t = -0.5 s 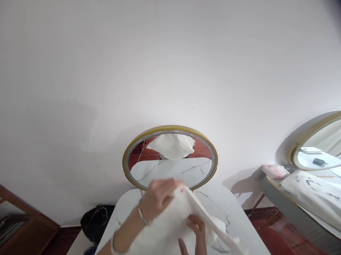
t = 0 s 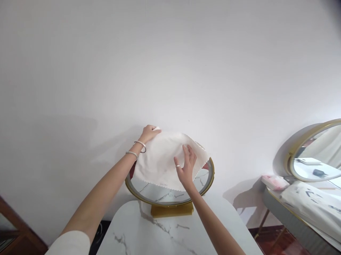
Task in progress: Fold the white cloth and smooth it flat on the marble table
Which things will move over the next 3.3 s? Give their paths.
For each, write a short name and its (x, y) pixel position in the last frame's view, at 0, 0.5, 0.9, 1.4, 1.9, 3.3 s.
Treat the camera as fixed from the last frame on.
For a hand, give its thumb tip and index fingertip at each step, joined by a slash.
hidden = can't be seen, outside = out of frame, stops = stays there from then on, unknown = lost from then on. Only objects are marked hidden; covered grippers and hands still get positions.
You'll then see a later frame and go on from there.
white cloth with scalloped edges: (169, 160) (168, 163) (156, 169) (176, 165) (178, 167) (156, 173)
left hand: (160, 130)/(157, 132) (163, 141)/(164, 135) (136, 146)/(139, 154) (174, 133)/(175, 137) (191, 143)/(190, 140) (140, 163)/(145, 162)
right hand: (178, 156)/(183, 145) (171, 153)/(178, 141) (147, 154)/(144, 144) (189, 143)/(193, 139) (196, 147)/(202, 143) (169, 170)/(168, 164)

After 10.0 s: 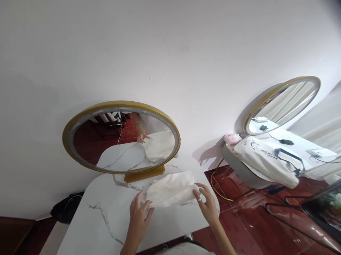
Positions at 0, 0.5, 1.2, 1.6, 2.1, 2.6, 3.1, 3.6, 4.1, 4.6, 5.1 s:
white cloth with scalloped edges: (170, 190) (170, 200) (171, 205) (165, 197) (164, 195) (171, 181) (185, 235) (187, 201) (186, 200) (181, 183) (184, 193)
left hand: (151, 206)/(151, 206) (147, 218)/(147, 218) (143, 239)/(144, 242) (132, 215)/(132, 217) (121, 184)/(122, 187) (124, 184)/(124, 185) (142, 202)/(143, 212) (161, 176)/(164, 173) (172, 178)/(168, 170) (169, 163)/(167, 166) (174, 175)/(175, 166)
right hand: (195, 191)/(195, 195) (195, 204)/(195, 205) (195, 210)/(196, 208) (195, 185)/(198, 182) (197, 164)/(203, 160) (211, 168)/(218, 165) (226, 194)/(232, 191) (196, 162)/(199, 161) (182, 177)/(182, 169) (177, 161)/(179, 157) (179, 173)/(179, 164)

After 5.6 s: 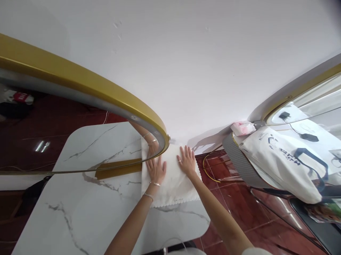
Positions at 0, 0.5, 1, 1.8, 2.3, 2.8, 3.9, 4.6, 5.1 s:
white cloth with scalloped edges: (172, 176) (176, 185) (177, 180) (177, 178) (172, 201) (174, 200) (145, 205) (116, 213) (109, 214)
left hand: (165, 161)/(162, 152) (171, 183)/(171, 171) (176, 194)/(172, 178) (177, 192)/(172, 176) (151, 187)/(149, 181) (162, 176)/(159, 165) (159, 176)/(158, 165) (140, 184)/(146, 173) (139, 187)/(140, 172)
right hand: (178, 155)/(180, 146) (184, 171)/(187, 160) (185, 176)/(188, 163) (184, 184)/(185, 169) unknown

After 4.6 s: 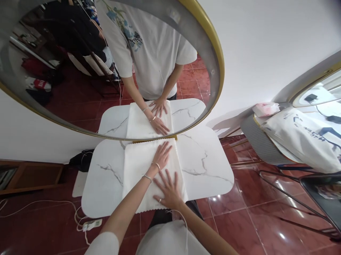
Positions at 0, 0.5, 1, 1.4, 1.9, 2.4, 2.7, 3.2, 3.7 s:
white cloth with scalloped edges: (152, 175) (146, 175) (131, 179) (143, 179) (124, 167) (119, 175) (117, 197) (122, 166) (136, 181)
left hand: (168, 155)/(172, 147) (167, 158)/(167, 146) (156, 161)/(157, 149) (140, 159)/(140, 150) (119, 151)/(117, 142) (115, 172)/(108, 163) (109, 200)/(102, 189) (118, 164)/(115, 158) (130, 193)/(123, 182)
right hand: (154, 197)/(154, 178) (148, 197)/(147, 179) (131, 207)/(131, 186) (149, 169)/(150, 156) (127, 151)/(130, 142) (122, 161)/(123, 149) (117, 214)/(111, 195) (125, 168)/(122, 160) (134, 202)/(127, 189)

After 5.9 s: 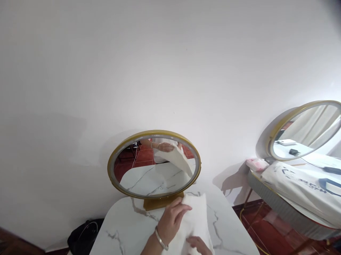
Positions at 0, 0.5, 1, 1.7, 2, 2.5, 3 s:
white cloth with scalloped edges: (193, 225) (177, 152) (177, 159) (170, 154) (146, 155) (142, 169) (143, 162)
left hand: (184, 207)/(190, 209) (167, 129)/(172, 126) (181, 140)/(184, 134) (169, 138)/(174, 135) (126, 147)/(128, 140) (120, 178)/(119, 169) (131, 161)/(128, 154)

